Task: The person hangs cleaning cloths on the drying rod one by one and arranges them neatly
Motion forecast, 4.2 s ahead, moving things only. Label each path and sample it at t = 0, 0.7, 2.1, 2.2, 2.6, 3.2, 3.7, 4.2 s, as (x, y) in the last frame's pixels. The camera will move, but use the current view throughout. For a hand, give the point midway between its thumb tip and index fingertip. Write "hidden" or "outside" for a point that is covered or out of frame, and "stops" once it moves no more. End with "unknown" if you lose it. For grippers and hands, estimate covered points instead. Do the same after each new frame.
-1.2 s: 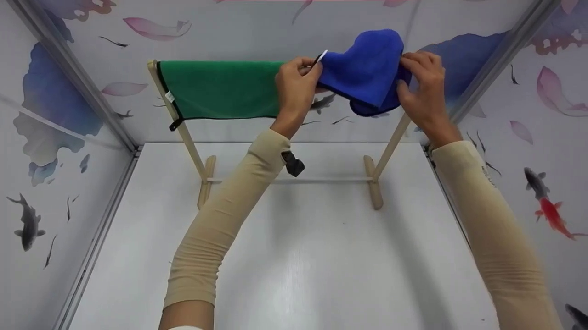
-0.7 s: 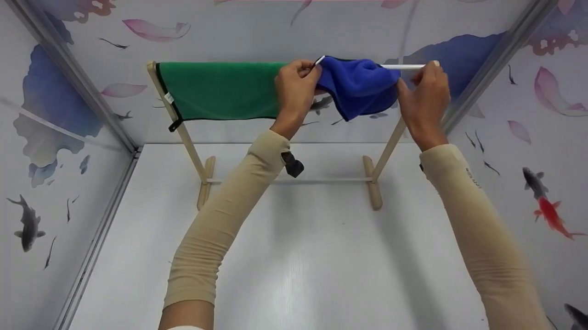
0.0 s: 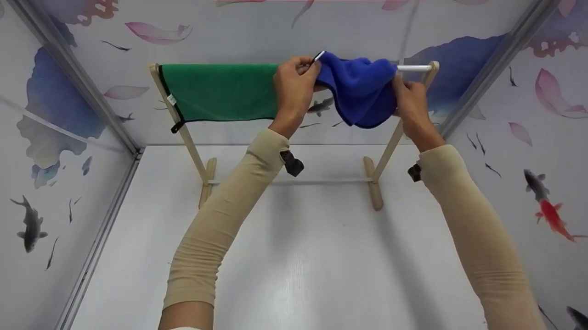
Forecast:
blue cleaning cloth: (360, 88) (372, 64) (372, 90) (372, 90) (373, 89) (367, 90) (365, 85) (367, 92)
left hand: (324, 65) (308, 61) (323, 82) (322, 74) (325, 77) (318, 81) (317, 66) (313, 80)
right hand: (394, 80) (435, 29) (432, 60) (432, 62) (433, 62) (425, 53) (426, 49) (437, 64)

